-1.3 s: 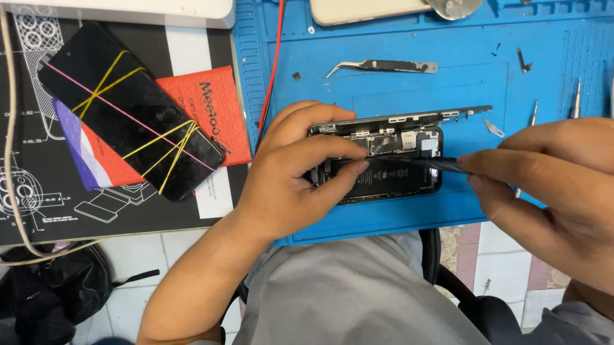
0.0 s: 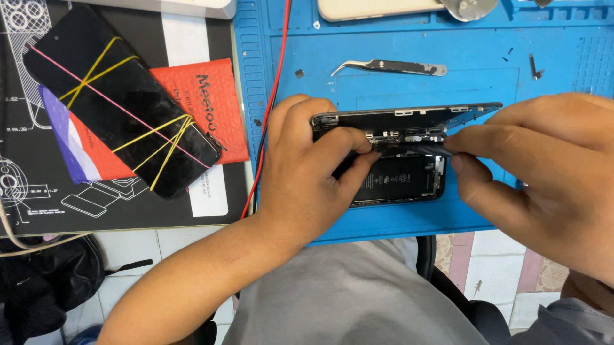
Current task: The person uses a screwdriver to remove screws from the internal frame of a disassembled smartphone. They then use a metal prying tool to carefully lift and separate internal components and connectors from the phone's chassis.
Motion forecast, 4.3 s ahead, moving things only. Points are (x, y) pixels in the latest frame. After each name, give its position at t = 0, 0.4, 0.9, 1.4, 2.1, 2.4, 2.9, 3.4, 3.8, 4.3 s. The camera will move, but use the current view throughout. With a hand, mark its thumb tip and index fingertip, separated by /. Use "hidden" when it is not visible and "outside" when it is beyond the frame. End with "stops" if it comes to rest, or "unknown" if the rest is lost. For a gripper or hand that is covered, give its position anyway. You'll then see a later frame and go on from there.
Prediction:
right hand: (458, 159)/(458, 137) (462, 153)/(455, 134) (455, 155)/(452, 135) (449, 153)/(449, 132) (430, 160)/(448, 153) (415, 151)/(450, 148) (408, 151)/(455, 148) (412, 158)/(444, 139) (433, 151)/(450, 144) (423, 153)/(458, 143)

